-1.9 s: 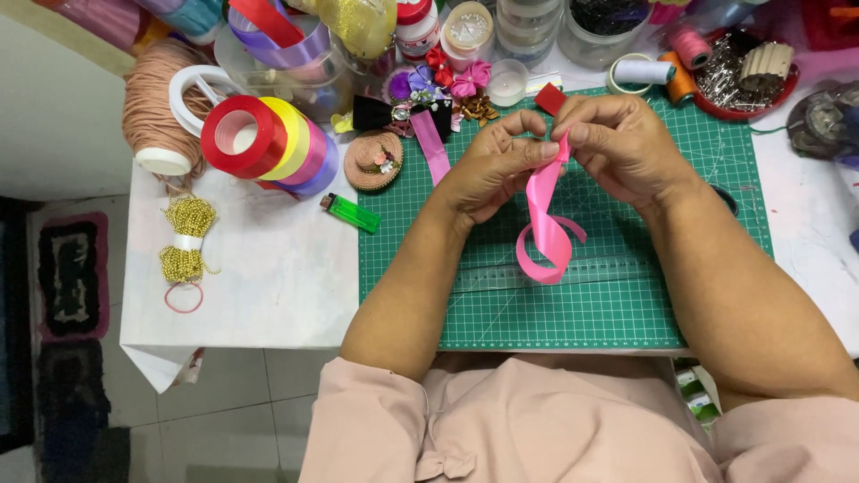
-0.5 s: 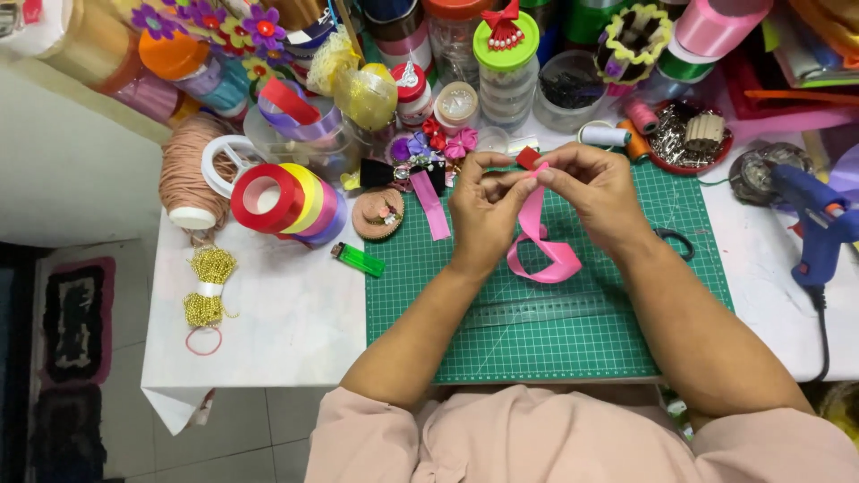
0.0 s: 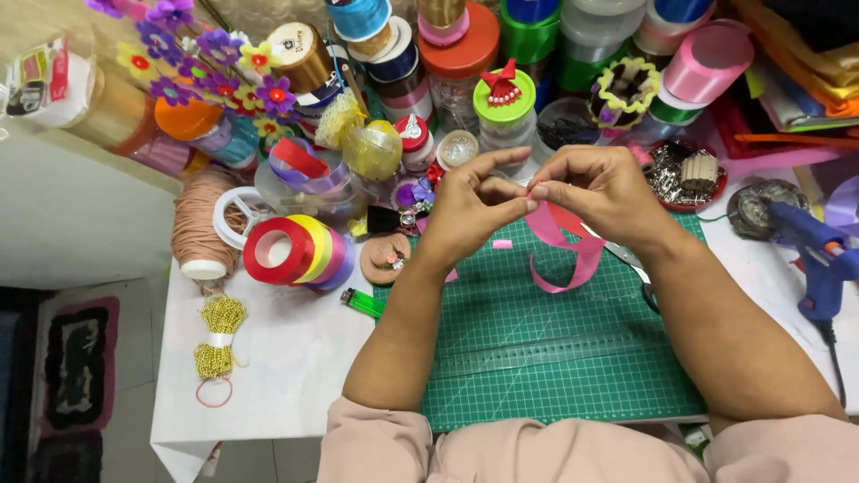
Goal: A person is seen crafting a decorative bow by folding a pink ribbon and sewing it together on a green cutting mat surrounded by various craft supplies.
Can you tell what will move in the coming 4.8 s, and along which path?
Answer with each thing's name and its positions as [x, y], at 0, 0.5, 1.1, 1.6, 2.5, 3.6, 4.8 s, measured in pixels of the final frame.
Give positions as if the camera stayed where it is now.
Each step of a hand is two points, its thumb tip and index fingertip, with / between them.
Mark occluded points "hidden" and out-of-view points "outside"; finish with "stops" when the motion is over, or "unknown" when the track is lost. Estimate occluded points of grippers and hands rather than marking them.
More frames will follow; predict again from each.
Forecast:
long pink satin ribbon: [548, 224] [541, 189] [529, 155] [533, 157] [529, 158] [549, 170] [550, 176]
left hand: [539, 207]/[532, 149] [529, 170]/[498, 125] [526, 154]/[520, 137] [522, 156]/[525, 137] [522, 160]/[520, 135] [539, 180]/[547, 152] [554, 187]/[551, 157]
right hand: [526, 190]/[528, 189] [526, 174]/[531, 152] [537, 162]/[524, 162] [544, 160]/[534, 170] [547, 162]/[535, 167] [559, 170]/[560, 163] [556, 175]/[560, 166]

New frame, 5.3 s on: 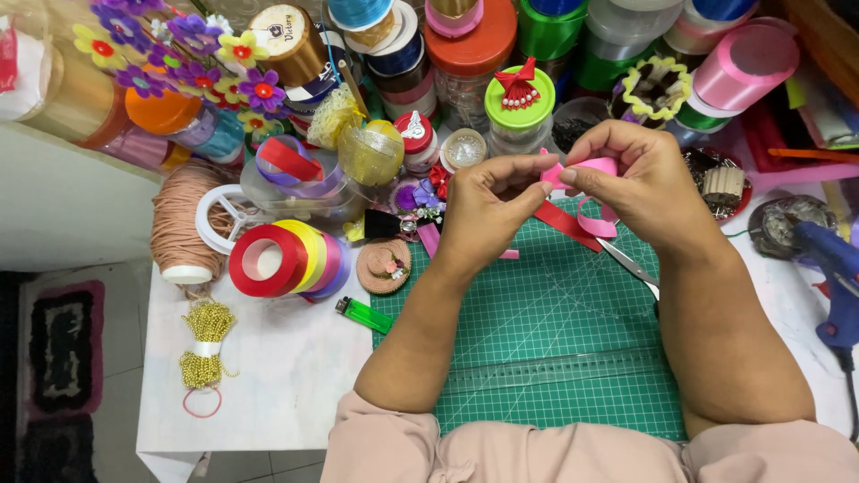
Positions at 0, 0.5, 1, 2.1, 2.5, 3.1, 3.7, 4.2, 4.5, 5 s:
long pink satin ribbon: [556, 176] [553, 177] [548, 178] [538, 182] [538, 173] [542, 187] [548, 185] [547, 179] [547, 181] [551, 185]
left hand: [555, 183]/[557, 150] [545, 187]/[542, 152] [540, 189]/[539, 154] [528, 180]/[539, 161] [537, 184]/[531, 155] [533, 201]/[529, 124] [538, 197]/[518, 112] [537, 191]/[536, 142] [538, 192]/[543, 160] [538, 183]/[544, 156]
right hand: [562, 178]/[566, 161] [563, 161]/[563, 165] [549, 173]/[548, 185] [539, 180]/[548, 181] [537, 179]/[543, 174] [542, 189]/[543, 191] [549, 179]/[557, 177] [555, 178]/[564, 170] [555, 179]/[569, 172] [562, 179]/[591, 164]

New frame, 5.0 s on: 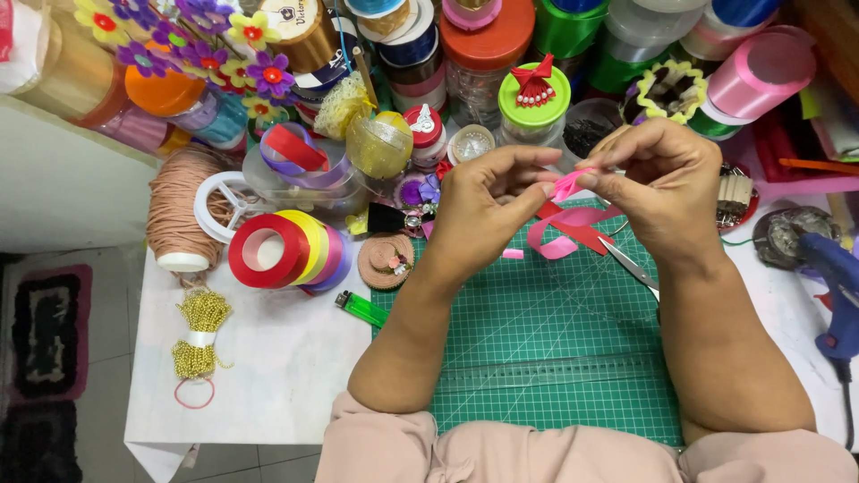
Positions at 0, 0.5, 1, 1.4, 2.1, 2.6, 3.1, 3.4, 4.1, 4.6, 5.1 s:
long pink satin ribbon: [566, 185] [567, 185] [569, 187] [567, 191] [562, 185] [553, 167] [549, 163] [549, 200] [567, 187] [581, 210] [583, 204]
left hand: [554, 183]/[561, 156] [590, 210]/[568, 170] [580, 196]/[578, 183] [583, 208]/[577, 178] [562, 189]/[539, 117] [561, 174]/[521, 96] [556, 173]/[515, 91] [551, 171]/[510, 90] [566, 178]/[530, 117] [576, 184]/[571, 167] [585, 182]/[574, 149]
right hand: [577, 179]/[608, 166] [580, 182]/[618, 173] [584, 187]/[622, 178] [578, 189]/[621, 180] [569, 185]/[575, 162] [572, 167]/[571, 165] [569, 177]/[564, 166] [571, 175]/[561, 166] [570, 177]/[583, 166] [573, 171]/[590, 158] [573, 174]/[598, 159]

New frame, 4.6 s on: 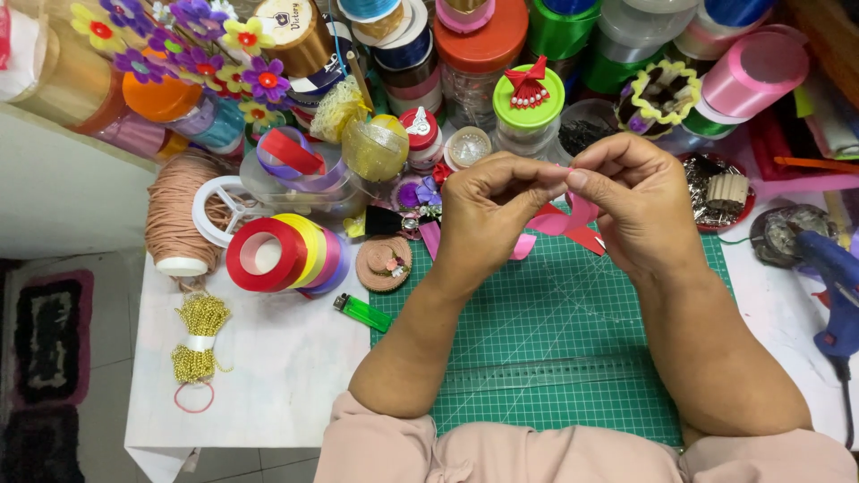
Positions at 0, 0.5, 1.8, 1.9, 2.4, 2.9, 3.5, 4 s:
long pink satin ribbon: [574, 211] [576, 204] [571, 169] [570, 170] [553, 168] [551, 165] [551, 183] [554, 176]
left hand: [568, 185]/[563, 168] [578, 183]/[566, 150] [568, 174]/[542, 119] [568, 173]/[540, 117] [554, 165]/[514, 103] [557, 167]/[515, 104] [547, 161]/[505, 101] [555, 172]/[493, 88]
right hand: [567, 172]/[583, 159] [567, 175]/[591, 159] [578, 169]/[594, 180] [574, 174]/[590, 182] [561, 173]/[567, 181] [559, 178]/[557, 172] [561, 182]/[550, 158] [590, 181]/[590, 136]

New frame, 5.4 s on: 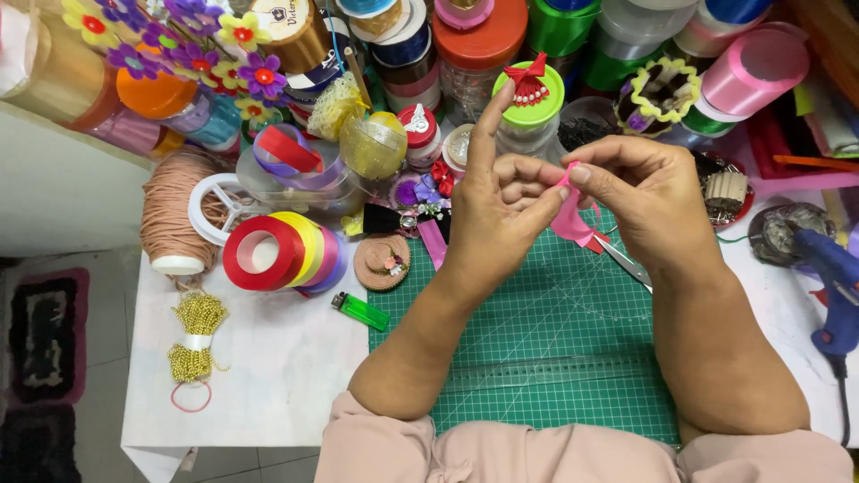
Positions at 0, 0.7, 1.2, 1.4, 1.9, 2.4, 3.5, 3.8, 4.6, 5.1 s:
long pink satin ribbon: [568, 208] [582, 185] [579, 168] [581, 167] [576, 171] [558, 187] [549, 214] [546, 248] [548, 262] [553, 220]
left hand: [570, 187]/[509, 88] [586, 191]/[509, 92] [562, 183]/[523, 107] [559, 184]/[556, 130] [575, 181]/[553, 145] [582, 195]/[570, 168] [574, 187]/[577, 179] [576, 206]/[584, 212] [582, 227]/[586, 229] [577, 187]/[581, 176]
right hand: [568, 172]/[567, 164] [596, 151]/[592, 155] [598, 147]/[594, 150] [599, 146]/[595, 149] [590, 151]/[588, 155] [568, 172]/[569, 178] [576, 169]/[577, 171] [594, 189]/[570, 181] [603, 210]/[585, 210] [583, 184]/[569, 166]

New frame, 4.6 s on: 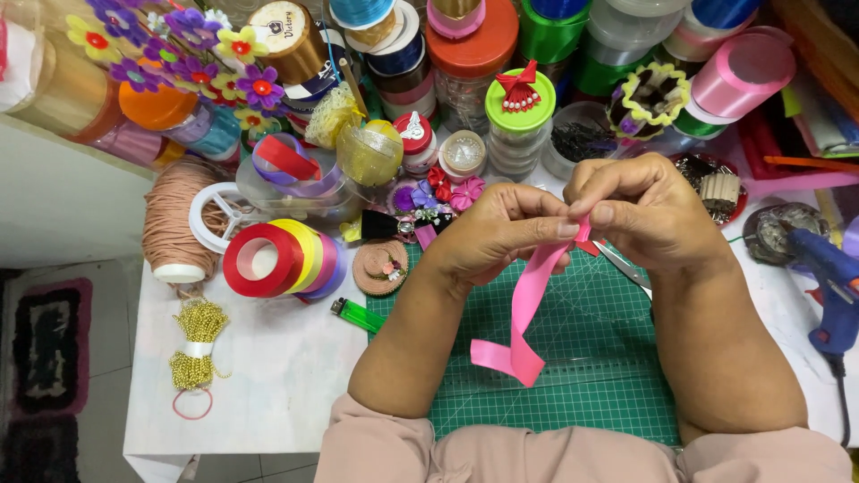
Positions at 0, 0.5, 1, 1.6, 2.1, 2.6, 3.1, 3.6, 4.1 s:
long pink satin ribbon: [541, 264] [545, 224] [560, 224] [574, 233] [570, 226] [570, 208] [555, 182] [560, 193] [559, 196]
left hand: [574, 230]/[578, 231] [567, 191]/[571, 180] [566, 195]/[579, 186] [568, 210]/[567, 214] [565, 219]/[566, 207] [567, 202]/[565, 192] [556, 189]/[551, 183] [566, 202]/[561, 196] [567, 207]/[565, 194]
right hand: [593, 213]/[576, 213] [574, 187]/[561, 170] [584, 178]/[582, 178] [585, 203]/[574, 199] [580, 190]/[570, 195] [569, 184]/[567, 180] [561, 183]/[579, 160] [569, 189]/[564, 185] [561, 192]/[563, 195]

